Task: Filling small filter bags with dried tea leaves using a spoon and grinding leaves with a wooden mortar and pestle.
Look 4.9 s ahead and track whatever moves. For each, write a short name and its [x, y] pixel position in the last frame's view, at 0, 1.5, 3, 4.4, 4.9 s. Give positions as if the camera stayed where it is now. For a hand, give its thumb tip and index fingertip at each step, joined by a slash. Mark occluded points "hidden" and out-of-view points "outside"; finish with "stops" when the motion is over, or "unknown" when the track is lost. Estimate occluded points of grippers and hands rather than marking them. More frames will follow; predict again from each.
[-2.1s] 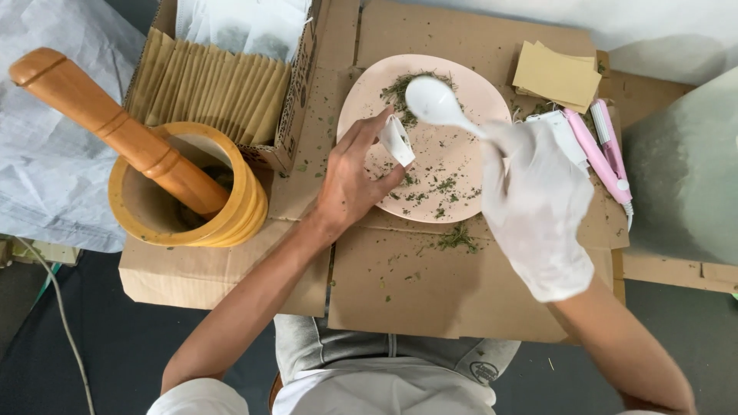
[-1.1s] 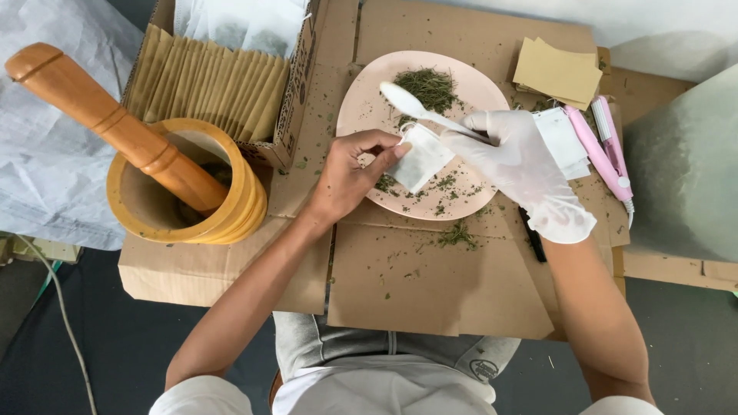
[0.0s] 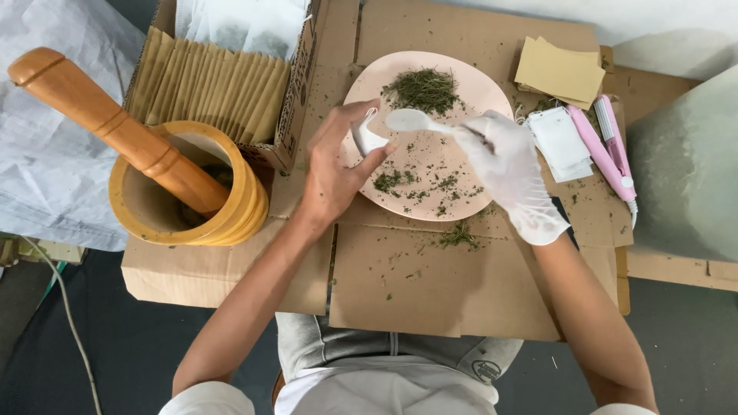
white plastic spoon: [429, 124] [439, 112] [407, 152] [417, 139] [433, 160]
small white filter bag: [369, 136] [396, 152] [360, 123] stops
left hand: [392, 148]/[377, 99] [417, 173]/[404, 116] [378, 136]/[355, 98] stops
right hand: [453, 134]/[452, 140] [413, 149]/[413, 151] [433, 147]/[426, 152] [446, 133]/[437, 132] [460, 160]/[450, 164]

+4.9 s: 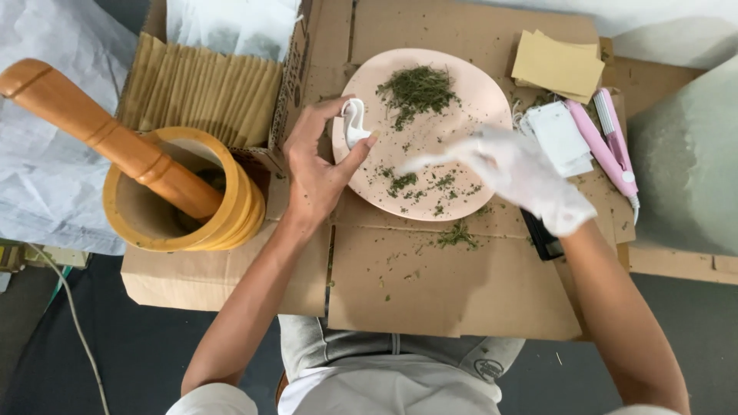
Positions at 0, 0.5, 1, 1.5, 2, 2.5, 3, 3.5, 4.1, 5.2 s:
white plastic spoon: [428, 160] [422, 194] [428, 160] [434, 142] [417, 152] [443, 136] [424, 185] [404, 174] [409, 153] [439, 155]
small white filter bag: [355, 124] [355, 125] [361, 131] [377, 149] [378, 160] [365, 137] [349, 126] stops
left hand: [372, 138]/[351, 101] [374, 138]/[349, 102] [380, 150]/[359, 105] [393, 162]/[380, 116] [399, 169]/[387, 124] [380, 146]/[357, 105] [366, 136]/[340, 94] stops
right hand: [455, 160]/[446, 164] [450, 207]/[433, 206] [458, 167]/[443, 163] [486, 133]/[469, 141] [502, 141]/[482, 175] [466, 142]/[478, 153] [450, 188]/[444, 187] [429, 181]/[431, 182] [436, 147]/[422, 144] [466, 156]/[455, 162]

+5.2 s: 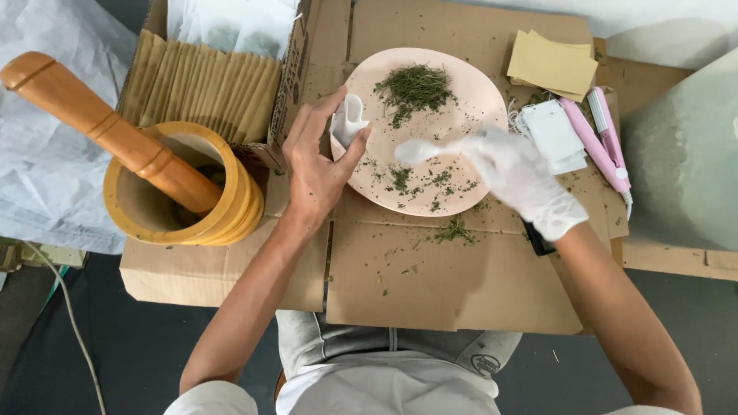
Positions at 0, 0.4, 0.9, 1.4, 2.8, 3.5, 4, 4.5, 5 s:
white plastic spoon: [436, 150] [441, 180] [408, 170] [417, 120] [465, 213] [424, 209] [424, 183] [493, 164] [449, 194]
small white filter bag: [349, 122] [347, 123] [352, 126] [369, 137] [347, 122] stops
left hand: [364, 132]/[341, 90] [364, 134]/[341, 91] [369, 138]/[346, 94] [381, 151]/[364, 104] [363, 130]/[336, 90] [362, 133]/[338, 89] stops
right hand: [462, 151]/[452, 157] [465, 188]/[447, 186] [444, 179]/[428, 175] [460, 138]/[447, 136] [507, 215]/[490, 212] [457, 217]/[448, 222] [452, 199]/[443, 198] [521, 181]/[509, 184] [466, 218]/[463, 226]

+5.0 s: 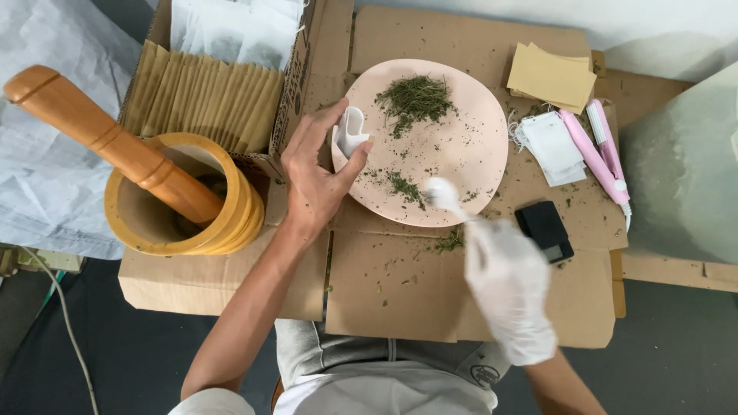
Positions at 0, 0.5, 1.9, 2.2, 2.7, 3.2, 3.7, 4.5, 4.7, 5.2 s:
white plastic spoon: [452, 204] [430, 159] [444, 136] [424, 140] [409, 150] [459, 99] [397, 134] [385, 105] [416, 110] [402, 158]
small white filter bag: [351, 134] [351, 133] [374, 148] [377, 161] [382, 156] [385, 147] [393, 150] [389, 144] [363, 126] [339, 115]
left hand: [366, 147]/[345, 103] [366, 145]/[342, 103] [387, 160]/[370, 117] [395, 167]/[381, 124] [386, 158]/[377, 125] [366, 142]/[371, 123] [384, 149]/[376, 122] [394, 159]/[381, 122] [367, 145]/[350, 110] [348, 131]/[323, 92]
right hand: [469, 229]/[465, 237] [462, 158]/[454, 163] [495, 134]/[479, 132] [467, 130]/[446, 134] [463, 145]/[453, 161] [512, 123]/[491, 114] [413, 150]/[416, 151] [410, 154]/[405, 149] [437, 138]/[424, 134] [438, 146]/[421, 149]

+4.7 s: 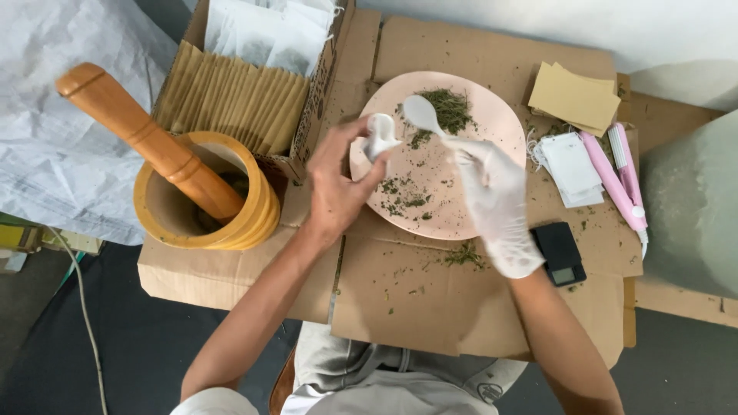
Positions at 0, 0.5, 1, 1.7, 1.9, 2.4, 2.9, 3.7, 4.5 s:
white plastic spoon: [434, 126] [416, 170] [435, 166] [415, 205] [453, 171] [422, 169] [459, 196] [443, 190] [429, 163]
small white filter bag: [381, 137] [358, 126] [358, 128] [360, 131] [359, 128] [360, 129] [361, 130] [380, 142] [402, 165]
left hand: [383, 155]/[369, 121] [366, 141]/[345, 103] [366, 143]/[343, 105] [368, 147]/[345, 108] [368, 146]/[345, 107] [370, 144]/[347, 107] [370, 147]/[346, 107] [386, 162]/[372, 119] [401, 174]/[395, 137]
right hand: [453, 154]/[440, 149] [453, 161]/[436, 163] [474, 165]/[460, 168] [457, 222]/[430, 212] [502, 185]/[490, 182] [451, 152]/[441, 161] [506, 209]/[486, 210] [477, 207]/[461, 196] [461, 172]/[481, 197]

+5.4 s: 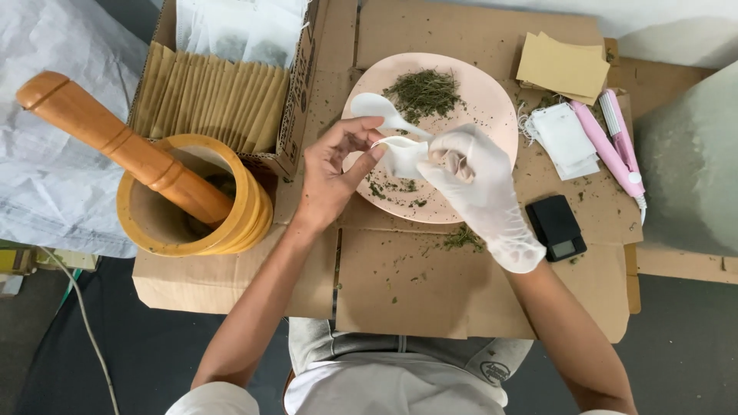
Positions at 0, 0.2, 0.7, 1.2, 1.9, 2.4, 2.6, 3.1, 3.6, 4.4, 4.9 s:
white plastic spoon: [398, 122] [404, 118] [397, 117] [425, 101] [412, 136] [402, 130] [400, 149] [416, 173] [440, 171] [409, 149] [462, 157]
small white filter bag: [404, 158] [409, 151] [405, 146] [379, 136] [340, 122] [342, 123] [338, 123] [341, 123] [340, 122] [341, 122] [346, 125]
left hand: [383, 151]/[382, 119] [384, 150]/[379, 119] [413, 169]/[388, 126] [378, 150]/[366, 122] [350, 133]/[327, 105] [349, 134]/[328, 105] [349, 134]/[326, 105] [352, 134]/[329, 105] [350, 133]/[327, 105] [352, 136]/[329, 104] [358, 137]/[333, 104]
right hand: [422, 165]/[428, 150] [427, 151]/[431, 146] [417, 162]/[419, 154] [456, 148]/[436, 135] [447, 142]/[429, 139] [439, 132]/[423, 132] [433, 136]/[415, 136] [445, 183]/[443, 183] [470, 182]/[472, 185] [435, 137]/[426, 133] [487, 162]/[484, 163]

